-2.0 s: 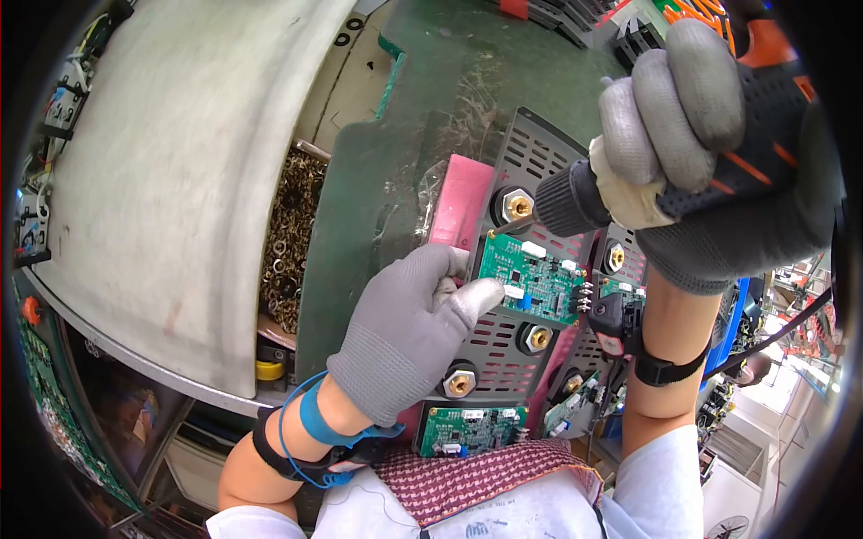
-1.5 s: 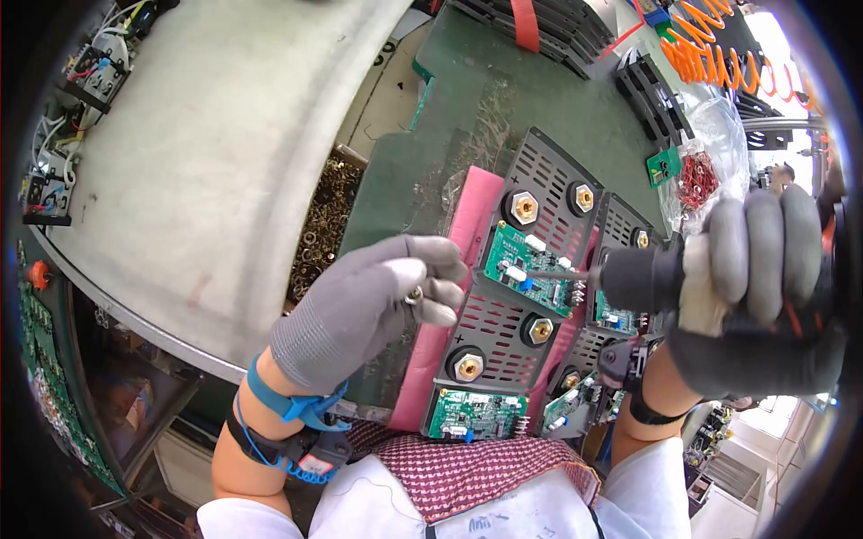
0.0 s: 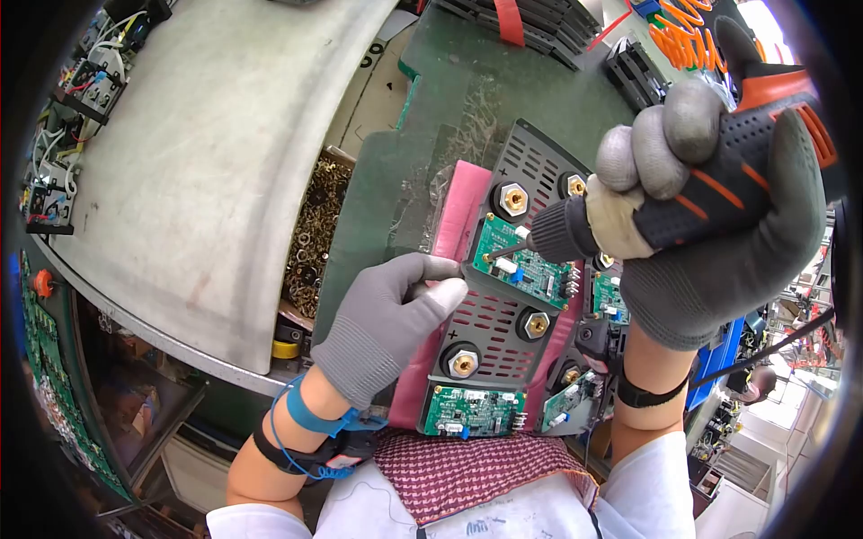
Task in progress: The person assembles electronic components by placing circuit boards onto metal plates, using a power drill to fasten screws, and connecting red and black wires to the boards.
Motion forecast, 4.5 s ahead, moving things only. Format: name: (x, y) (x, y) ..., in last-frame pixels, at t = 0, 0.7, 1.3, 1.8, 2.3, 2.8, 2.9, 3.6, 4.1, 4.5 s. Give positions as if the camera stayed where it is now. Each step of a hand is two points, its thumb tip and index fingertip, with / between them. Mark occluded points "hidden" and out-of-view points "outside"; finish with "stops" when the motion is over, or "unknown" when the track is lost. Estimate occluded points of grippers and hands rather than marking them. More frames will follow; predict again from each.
orange and black power drill: (701, 182) (701, 197) (747, 487) (704, 514) (686, 514) outside outside outside (703, 475) (697, 447)
left hand: (455, 286)/(448, 275) (460, 276)/(458, 259) (374, 344)/(406, 300) (311, 296)/(324, 279) (418, 399)/(421, 383) (518, 436)/(519, 433) (512, 435)/(517, 435) (530, 454)/(549, 434) (498, 459)/(518, 406) (484, 453)/(511, 411)
right hand: (793, 136)/(742, 169) (782, 250)/(662, 32) unknown

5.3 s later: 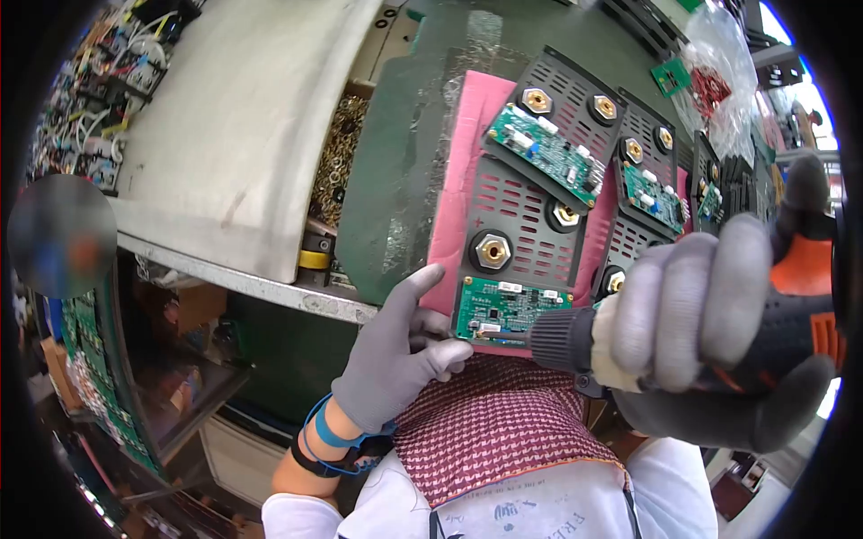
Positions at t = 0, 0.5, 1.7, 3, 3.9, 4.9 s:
orange and black power drill: (715, 323) (649, 324) (786, 394) (778, 276) (791, 317) (784, 383)
large off-white pallet board: (229, 135) (229, 135) (219, 85) (182, 83) stops
left hand: (463, 349)/(433, 274) (467, 345)/(447, 268) (313, 201)/(260, 160) (297, 190)/(307, 162) (284, 141)/(295, 139) (648, 306)/(635, 298)
right hand: (798, 365)/(771, 254) (772, 418)/(694, 74) unknown

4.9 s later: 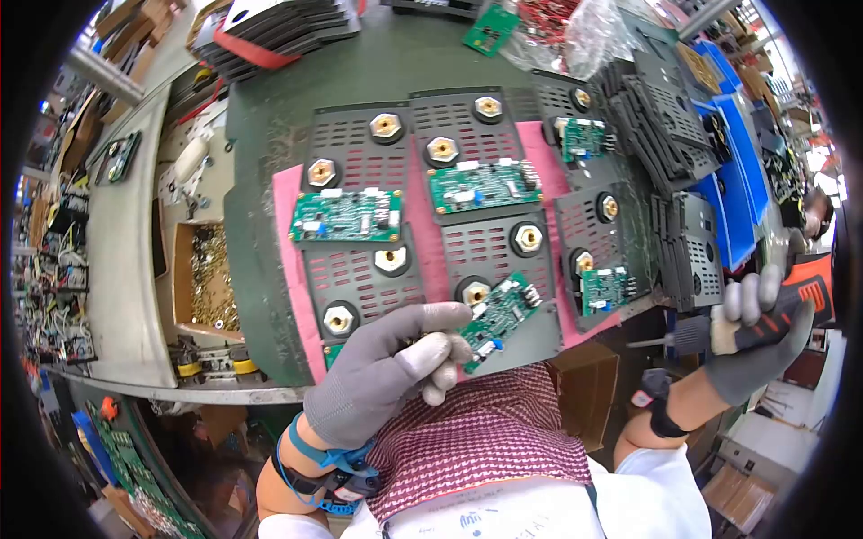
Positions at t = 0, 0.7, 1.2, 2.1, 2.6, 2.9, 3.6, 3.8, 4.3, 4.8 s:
orange and black power drill: (762, 313) (746, 336) (748, 327) (730, 275) (706, 276) (698, 278) (678, 307) (678, 310) (712, 359) (725, 357)
green circuit board: (496, 319) (496, 319) (496, 319) (501, 313) (513, 339) (516, 338) (518, 336) (517, 337) stops
left hand: (438, 338)/(459, 319) (528, 281)/(543, 305) (528, 287)/(553, 319) (512, 338)/(502, 278) (525, 363)/(529, 301) (525, 361)/(528, 302) (517, 358)/(521, 304) (519, 358)/(521, 304) (518, 334)/(522, 318) (540, 327)/(532, 349)
right hand: (807, 304)/(775, 296) (808, 374)/(774, 358) (808, 361)/(780, 340) (789, 311)/(766, 192) (768, 289)/(732, 182) (759, 301)/(725, 200) (735, 340)/(708, 271) (734, 351)/(708, 296) (756, 383)/(741, 365) (750, 407)/(765, 380)

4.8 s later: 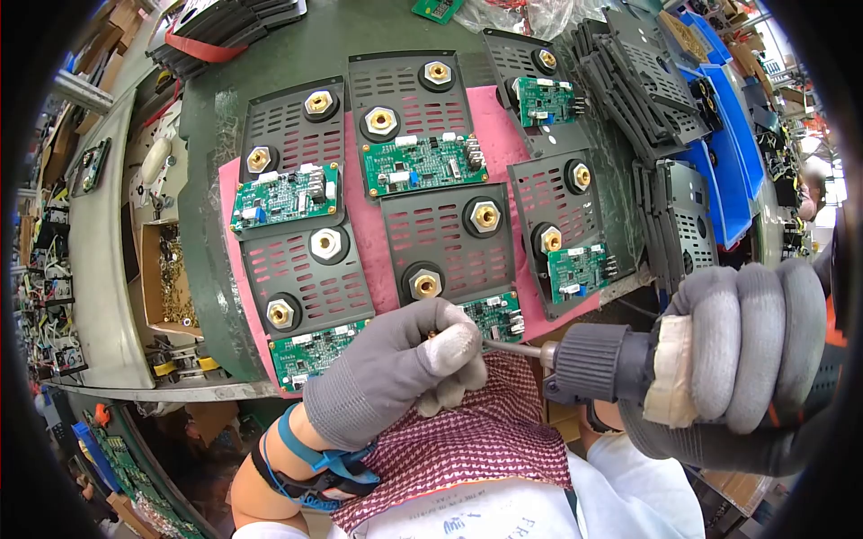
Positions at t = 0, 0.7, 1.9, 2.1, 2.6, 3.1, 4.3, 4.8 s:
orange and black power drill: (721, 371) (717, 369) (649, 418) (643, 426) (644, 411) (627, 447) (548, 505) (408, 349)
left hand: (472, 322)/(475, 345) (451, 298)/(488, 335) (418, 358)/(408, 317) (413, 355)/(406, 318) (355, 332)/(383, 309) (344, 344)/(372, 358) (338, 341)/(408, 363) (435, 365)/(451, 379)
right hand: (749, 450)/(773, 404) (761, 420)/(782, 379) (633, 490)/(733, 332) (620, 494)/(732, 343) (722, 520)/(711, 415) unknown

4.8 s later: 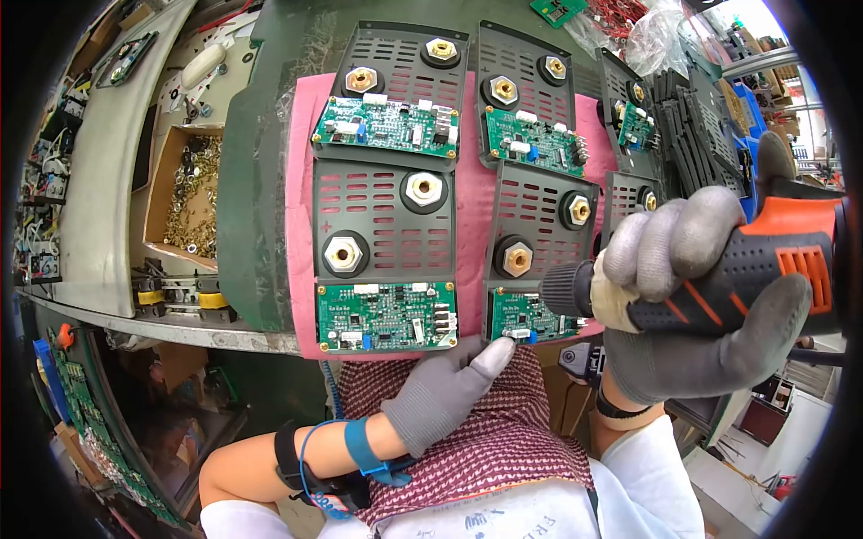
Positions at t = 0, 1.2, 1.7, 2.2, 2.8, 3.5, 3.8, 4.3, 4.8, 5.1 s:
orange and black power drill: (708, 276) (714, 416) (729, 404) (722, 400) (711, 399) (714, 413) (712, 414) (697, 374) (676, 412) (696, 415)
handful of small brass screws: hidden (475, 376) (456, 382) (456, 381) (469, 386) (472, 389) (472, 387) hidden hidden hidden
left hand: (510, 345)/(500, 365) (476, 387)/(497, 373) (460, 320)/(505, 357) (449, 317)/(510, 347) (465, 313)/(525, 368) (464, 324)/(542, 345) (464, 311)/(546, 346) (485, 350)/(489, 393) (489, 348)/(500, 376) (496, 356)/(503, 378)
right hand: (808, 324)/(749, 166) (767, 485)/(749, 431) unknown

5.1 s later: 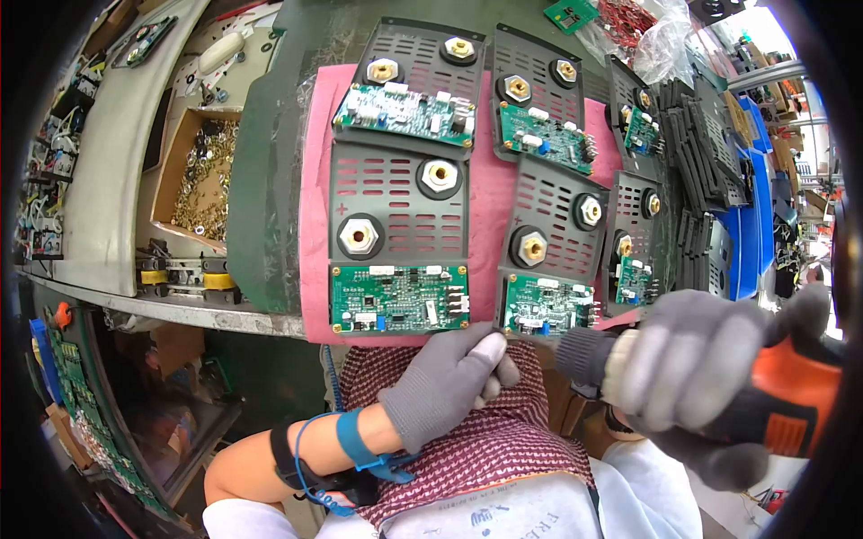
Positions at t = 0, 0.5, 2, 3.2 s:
orange and black power drill: (708, 380) (804, 316) (787, 301) (759, 266)
left hand: (504, 343)/(509, 367) (669, 293)/(653, 286) (696, 266)/(659, 278) (630, 315)/(636, 267)

